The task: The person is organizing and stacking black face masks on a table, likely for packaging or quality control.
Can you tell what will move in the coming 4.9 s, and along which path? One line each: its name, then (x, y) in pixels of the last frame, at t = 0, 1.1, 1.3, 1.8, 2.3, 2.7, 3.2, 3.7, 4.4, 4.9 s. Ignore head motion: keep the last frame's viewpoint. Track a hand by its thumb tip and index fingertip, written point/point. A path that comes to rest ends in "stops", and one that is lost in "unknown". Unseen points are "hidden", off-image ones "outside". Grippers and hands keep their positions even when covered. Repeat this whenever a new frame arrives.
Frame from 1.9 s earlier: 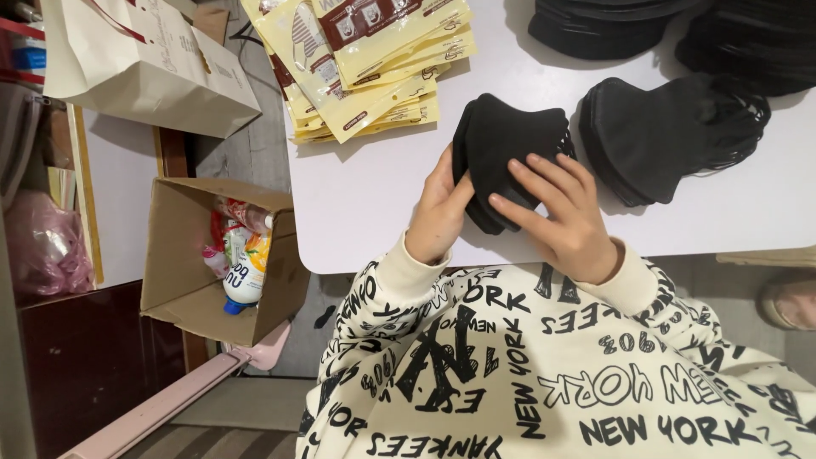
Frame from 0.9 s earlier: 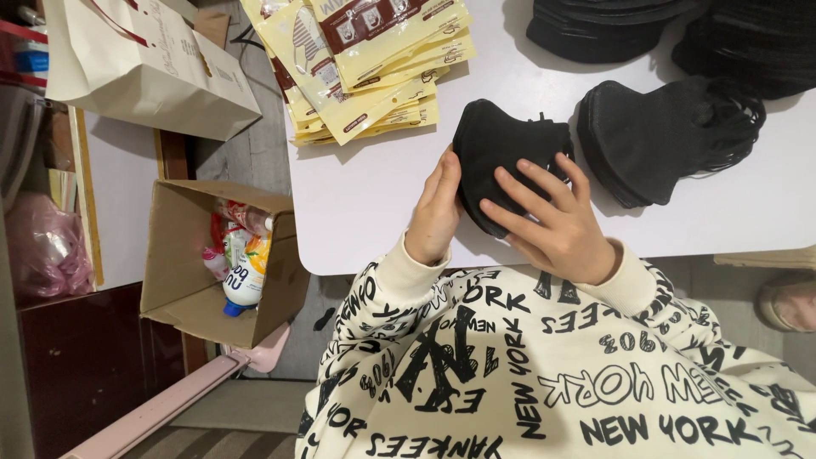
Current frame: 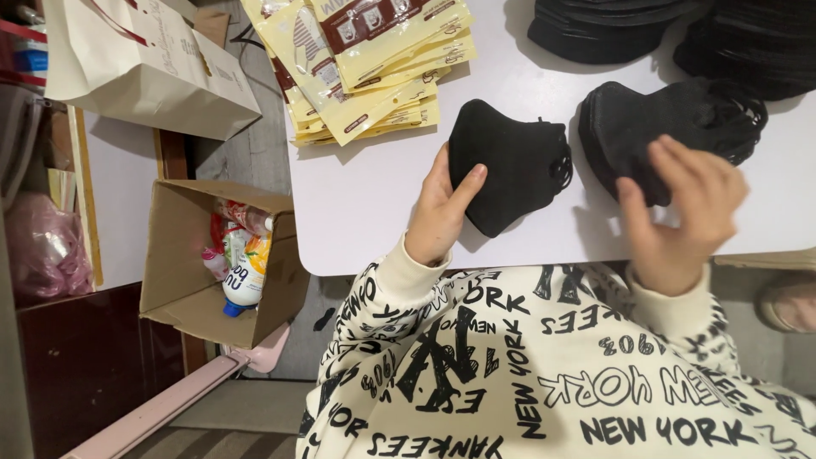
black face mask: (653, 134) (669, 132) (667, 133) (658, 146) (511, 160) (517, 164) (520, 168) (515, 162) (508, 176) (506, 175)
left hand: (480, 166)/(476, 129) (478, 166)/(475, 130) (478, 166)/(474, 129) (482, 167)/(478, 130) (478, 176)/(469, 134) (480, 170)/(472, 127) (474, 162)/(472, 123) (476, 162)/(474, 125) (491, 171)/(493, 140) (499, 178)/(493, 138)
right hand: (628, 177)/(655, 155) (670, 175)/(664, 165) (672, 182)/(666, 159) (690, 176)/(679, 174) (529, 212)/(526, 198) (511, 235)/(499, 215) (499, 234)/(492, 232) (486, 239)/(490, 208) (509, 239)/(520, 125) (493, 252)/(508, 120)

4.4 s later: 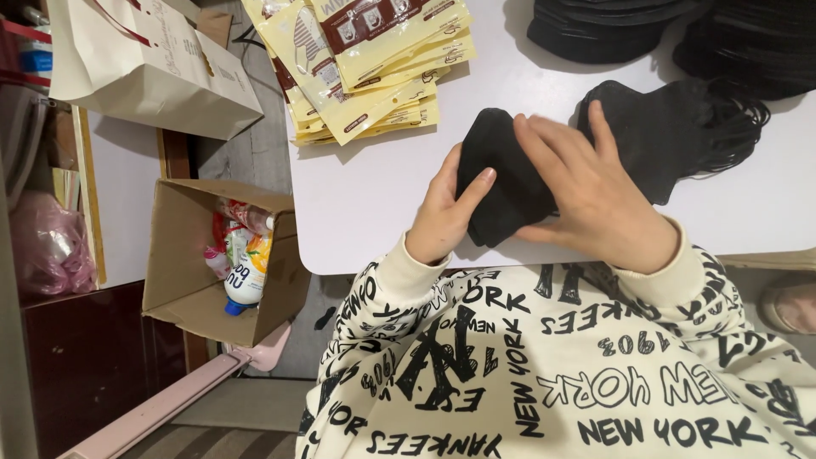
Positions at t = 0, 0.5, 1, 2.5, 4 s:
black face mask: (655, 134) (655, 134) (655, 134) (523, 162) (506, 176)
left hand: (490, 170)/(493, 140) (498, 177)/(493, 137) (480, 165)/(468, 125) (469, 158)/(462, 123) (489, 170)/(483, 136)
right hand: (508, 239)/(519, 125) (493, 251)/(507, 120) (602, 198)/(644, 131) (532, 213)/(521, 210) (489, 238)/(518, 129)

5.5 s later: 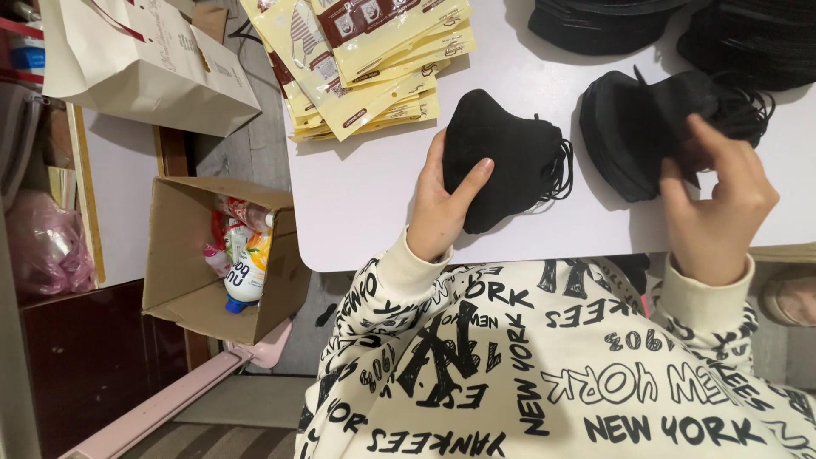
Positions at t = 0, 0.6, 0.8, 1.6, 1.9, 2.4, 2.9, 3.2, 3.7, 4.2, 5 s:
stack of black face masks: (504, 158) (502, 159) (497, 160) (510, 160) (514, 174) (510, 176) (514, 175) (515, 169) (514, 168) stops
black face mask: (676, 125) (586, 163) (524, 161) (513, 157) (515, 174) (511, 176) (515, 175) (515, 169) (514, 167) (514, 167) hidden
black face mask: hidden (658, 125) (658, 125) (658, 125) (658, 125) (658, 125) (658, 125) (658, 125) (658, 125) (668, 126) (521, 165)
left hand: (486, 161)/(469, 123) (462, 151)/(464, 121) (455, 153)/(465, 121) (470, 158)/(477, 124) (487, 163)/(490, 131) (496, 169)/(489, 129) (493, 167)/(486, 127) (489, 163)/(476, 124) (486, 161)/(474, 123) (486, 161)/(474, 123) (477, 165)/(467, 119)
right hand: (676, 163)/(683, 123) (563, 236)/(591, 203) (510, 213)/(496, 210) (514, 213)/(489, 215) (507, 241)/(539, 121) (508, 227)/(511, 127) (528, 256)/(556, 123) (625, 213)/(654, 150) (636, 197)/(653, 160) (670, 170)/(664, 138) (558, 213)/(545, 221)

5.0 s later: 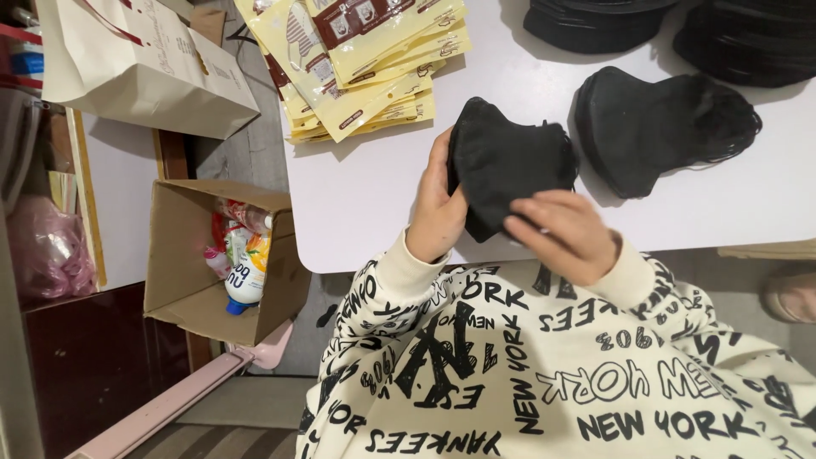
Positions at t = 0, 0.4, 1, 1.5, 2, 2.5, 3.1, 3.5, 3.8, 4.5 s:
left hand: (473, 165)/(462, 119) (470, 164)/(455, 117) (442, 155)/(451, 119) (449, 155)/(453, 118) (481, 162)/(476, 127) (472, 158)/(465, 123) stops
right hand: (554, 213)/(540, 221) (507, 229)/(493, 219) (487, 221)/(474, 196) (470, 246)/(467, 199) (504, 225)/(522, 110) (586, 195)/(635, 113) (616, 179)/(642, 147) (616, 167)/(643, 143) (618, 162)/(648, 138) (632, 158)/(649, 139)

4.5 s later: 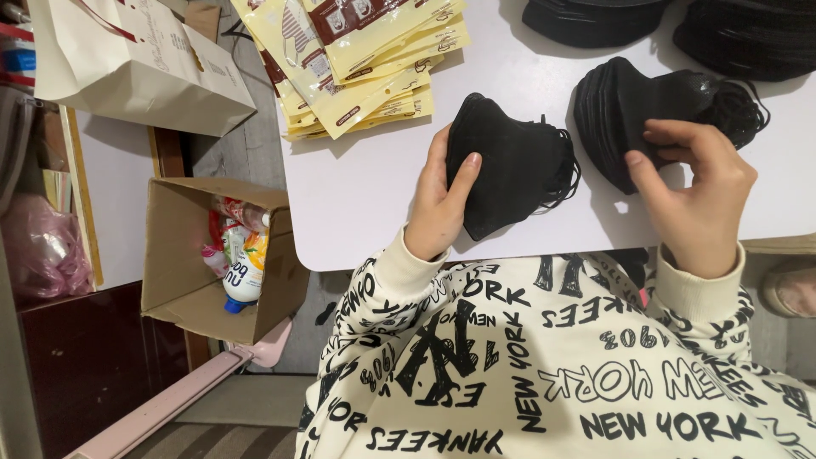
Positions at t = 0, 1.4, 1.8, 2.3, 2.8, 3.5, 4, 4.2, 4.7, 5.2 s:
black face mask: (660, 112) (508, 160) (505, 160) (505, 173) (507, 173) (507, 163) (506, 163) (507, 163) (507, 164) hidden
left hand: (473, 156)/(466, 120) (445, 150)/(456, 117) (436, 147)/(463, 117) (481, 158)/(480, 123) (488, 162)/(484, 127) (477, 158)/(466, 121) stops
right hand: (634, 152)/(651, 133) (498, 215)/(475, 211) (503, 208)/(478, 207) (495, 243)/(520, 120) (501, 225)/(509, 121) (594, 187)/(642, 118) (611, 169)/(639, 141) (615, 170)/(641, 139) (631, 158)/(642, 140) (638, 173)/(639, 136)

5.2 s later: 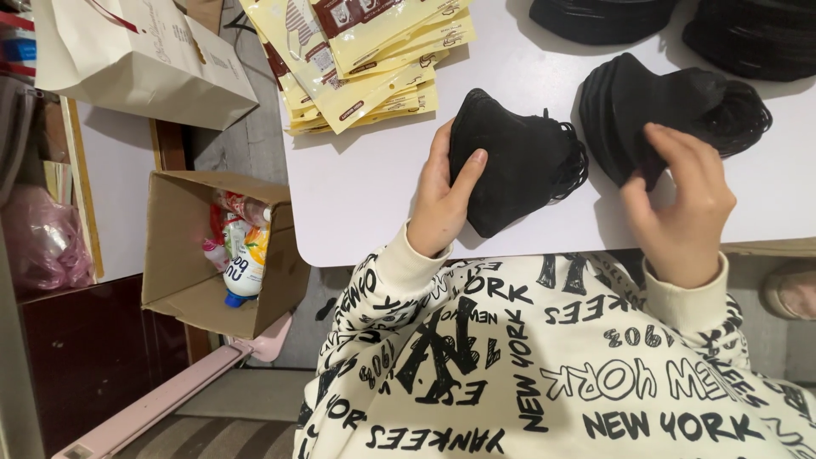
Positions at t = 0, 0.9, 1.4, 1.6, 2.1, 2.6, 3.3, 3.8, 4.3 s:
black face mask: (663, 115) (514, 154) (509, 155) (509, 155) (508, 170) (508, 171) (505, 172) (509, 176) (515, 164)
right hand: (644, 172)/(646, 134) (494, 204)/(476, 197) (494, 217)/(469, 211) (498, 224)/(472, 213) (507, 221)/(533, 114) (508, 230)/(514, 119) (521, 233)/(498, 133) (534, 202)/(501, 128) (615, 179)/(648, 145)

